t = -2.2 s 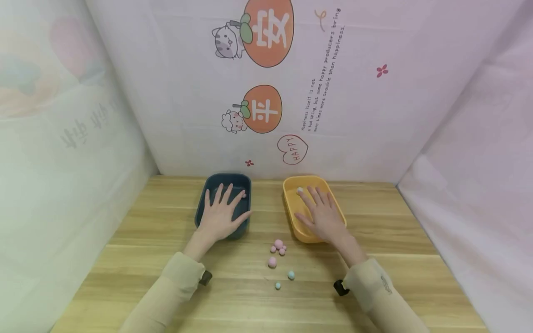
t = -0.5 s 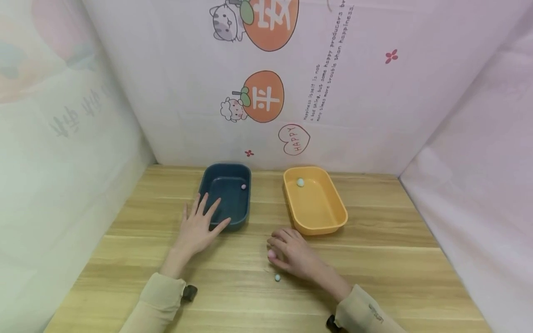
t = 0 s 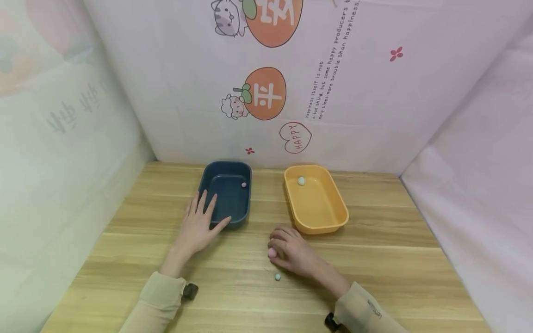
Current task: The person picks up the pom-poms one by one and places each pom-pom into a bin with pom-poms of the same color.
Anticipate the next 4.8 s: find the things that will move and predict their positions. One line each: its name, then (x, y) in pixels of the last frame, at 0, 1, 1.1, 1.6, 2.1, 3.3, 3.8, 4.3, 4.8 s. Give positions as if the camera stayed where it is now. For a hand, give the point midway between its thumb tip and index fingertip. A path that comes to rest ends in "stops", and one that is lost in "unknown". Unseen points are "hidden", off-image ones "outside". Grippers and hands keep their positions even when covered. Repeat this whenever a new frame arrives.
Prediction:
large pink pom-pom: (272, 253) (272, 240) (272, 239) (269, 234) (266, 224) (257, 202) (253, 198) (246, 195) (238, 193)
right hand: (275, 253) (275, 241) (274, 241) (271, 235) (269, 226) (259, 203) (255, 200) (250, 197) (241, 194)

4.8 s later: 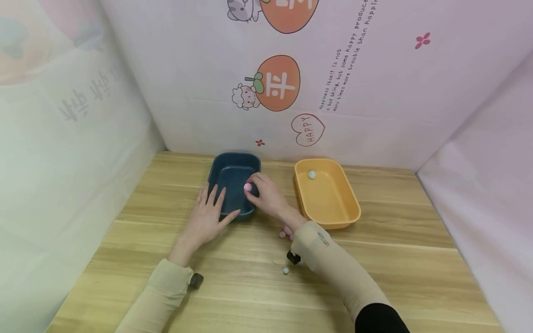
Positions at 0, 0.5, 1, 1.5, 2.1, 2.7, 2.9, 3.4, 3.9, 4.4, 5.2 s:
right hand: (251, 188) (246, 186) (245, 186) (244, 185) (253, 183) (273, 199) (278, 203) (288, 214) (294, 223) (289, 230) (292, 232)

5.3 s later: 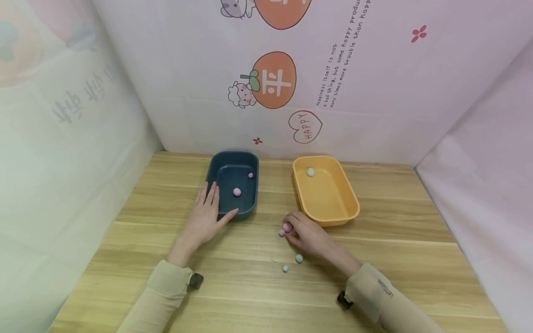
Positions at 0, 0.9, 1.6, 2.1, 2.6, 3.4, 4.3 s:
large pink pom-pom: (286, 227) (281, 225) (273, 220) (264, 208) (256, 197) (248, 184) (244, 190)
right hand: (290, 230) (284, 228) (277, 220) (268, 209) (259, 198) (252, 184) (251, 185)

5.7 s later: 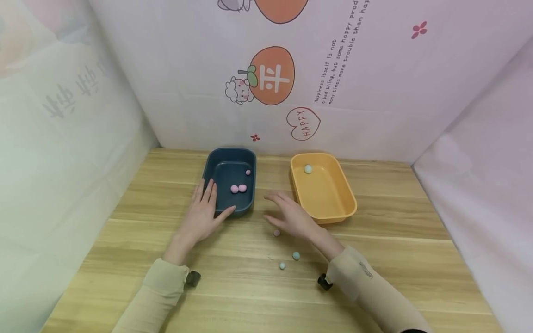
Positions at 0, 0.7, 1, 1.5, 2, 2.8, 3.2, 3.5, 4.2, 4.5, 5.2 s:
small pink pom-pom: (277, 232) (277, 232) (277, 232) (277, 232) (277, 233) (275, 227) (273, 218) (270, 210) (255, 182) (249, 179) (237, 173)
right hand: (269, 207) (282, 225) (282, 228) (281, 233) (280, 233) (279, 229) (277, 219) (274, 211) (259, 184) (252, 181) (241, 174)

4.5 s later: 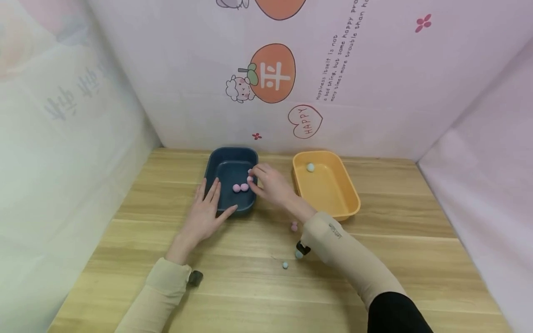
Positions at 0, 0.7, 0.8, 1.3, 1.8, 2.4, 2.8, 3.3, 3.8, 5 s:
small pink pom-pom: (250, 179) (239, 173) (238, 173) (224, 163) stops
right hand: (254, 180) (243, 173) (243, 173) (245, 174) (264, 185) (278, 204) (283, 216) (292, 224) (297, 231) (292, 228)

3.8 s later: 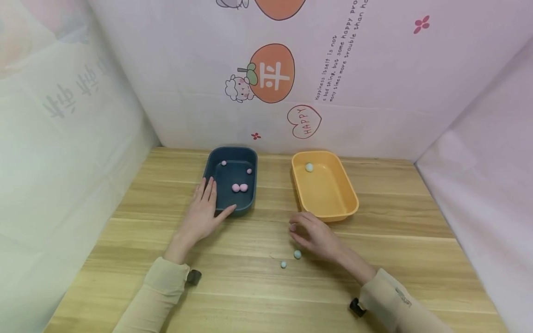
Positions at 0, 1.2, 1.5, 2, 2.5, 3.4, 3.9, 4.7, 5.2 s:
small pink pom-pom: (292, 228) (288, 227) (281, 225) (271, 212) (254, 190) (244, 168) (230, 161) stops
right hand: (296, 230) (291, 228) (283, 226) (274, 213) (258, 192) (249, 170) (256, 168) (293, 200) (297, 226)

